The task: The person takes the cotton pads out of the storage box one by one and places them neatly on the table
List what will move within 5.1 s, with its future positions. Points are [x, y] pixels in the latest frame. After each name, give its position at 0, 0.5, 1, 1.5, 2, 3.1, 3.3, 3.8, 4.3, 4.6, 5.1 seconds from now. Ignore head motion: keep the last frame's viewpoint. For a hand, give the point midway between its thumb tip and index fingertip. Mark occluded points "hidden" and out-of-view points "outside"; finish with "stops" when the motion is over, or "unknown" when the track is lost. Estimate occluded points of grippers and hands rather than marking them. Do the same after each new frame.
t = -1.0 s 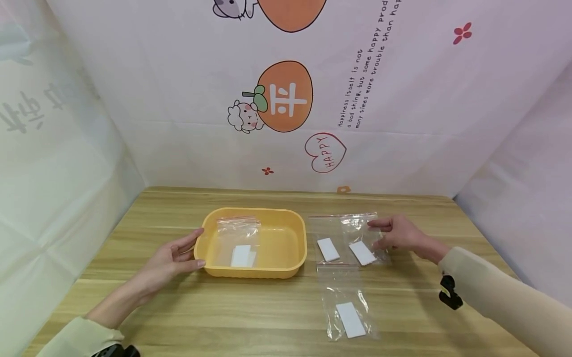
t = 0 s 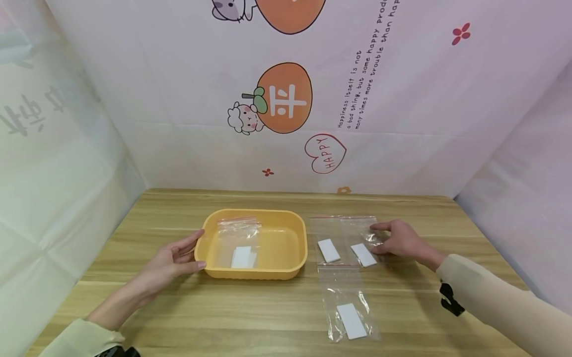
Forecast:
clear zip bag with cotton pad: [363, 243] [363, 244] [346, 231] stops
right hand: [377, 240] [378, 240] [371, 231] [324, 224] [276, 237] [257, 250] [256, 250] [255, 251] [244, 241] [245, 241] [252, 237]

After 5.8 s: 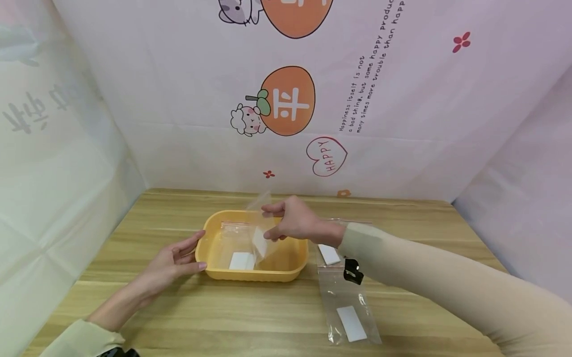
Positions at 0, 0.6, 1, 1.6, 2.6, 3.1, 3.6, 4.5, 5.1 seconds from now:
clear zip bag with cotton pad: [261, 229] [284, 222] [320, 230] [369, 274] [391, 306] [389, 305] [388, 306] [386, 313] [386, 313]
right hand: [268, 223] [292, 214] [327, 221] [374, 263] [402, 298] [401, 301] [401, 303] [396, 293] [327, 250]

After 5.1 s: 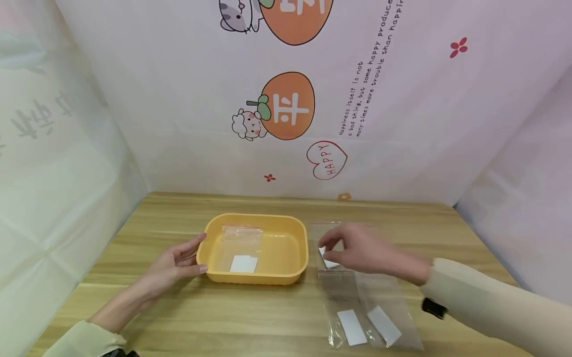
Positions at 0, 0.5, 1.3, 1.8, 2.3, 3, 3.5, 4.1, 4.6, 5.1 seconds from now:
clear zip bag with cotton pad: [240, 250] [240, 250] [241, 249] [239, 250] [239, 250] [236, 249] [236, 248] [245, 239] [263, 234] [283, 226]
right hand: [327, 253] [270, 246] [261, 258] [257, 251] [256, 255] [254, 240] [245, 248] [253, 238] [269, 229] [291, 222]

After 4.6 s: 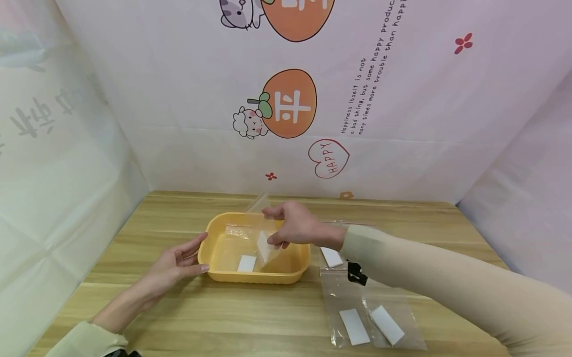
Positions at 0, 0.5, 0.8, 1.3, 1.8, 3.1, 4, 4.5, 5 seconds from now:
clear zip bag with cotton pad: [265, 233] [285, 226] [303, 219] [348, 214] [387, 228] [397, 246] [398, 249] [391, 240] [391, 240]
right hand: [270, 228] [293, 221] [311, 214] [356, 207] [398, 220] [410, 247] [413, 252] [383, 229] [310, 226]

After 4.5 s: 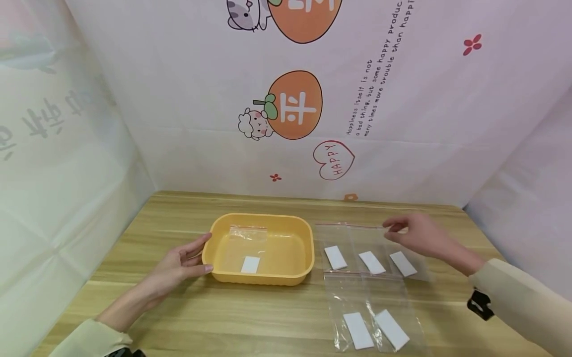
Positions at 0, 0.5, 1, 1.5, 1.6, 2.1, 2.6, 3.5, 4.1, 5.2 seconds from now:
clear zip bag with cotton pad: [248, 251] [248, 251] [248, 251] [248, 251] [248, 251] [245, 249] [243, 250] [252, 243] [265, 232] [339, 243]
right hand: [388, 232] [314, 228] [273, 237] [265, 249] [265, 250] [263, 255] [254, 241] [258, 239] [273, 223] [352, 232]

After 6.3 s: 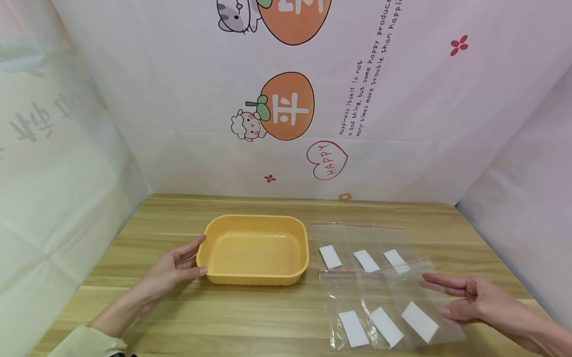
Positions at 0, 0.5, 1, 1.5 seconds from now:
right hand: [438, 291] [444, 301] [443, 305] unknown

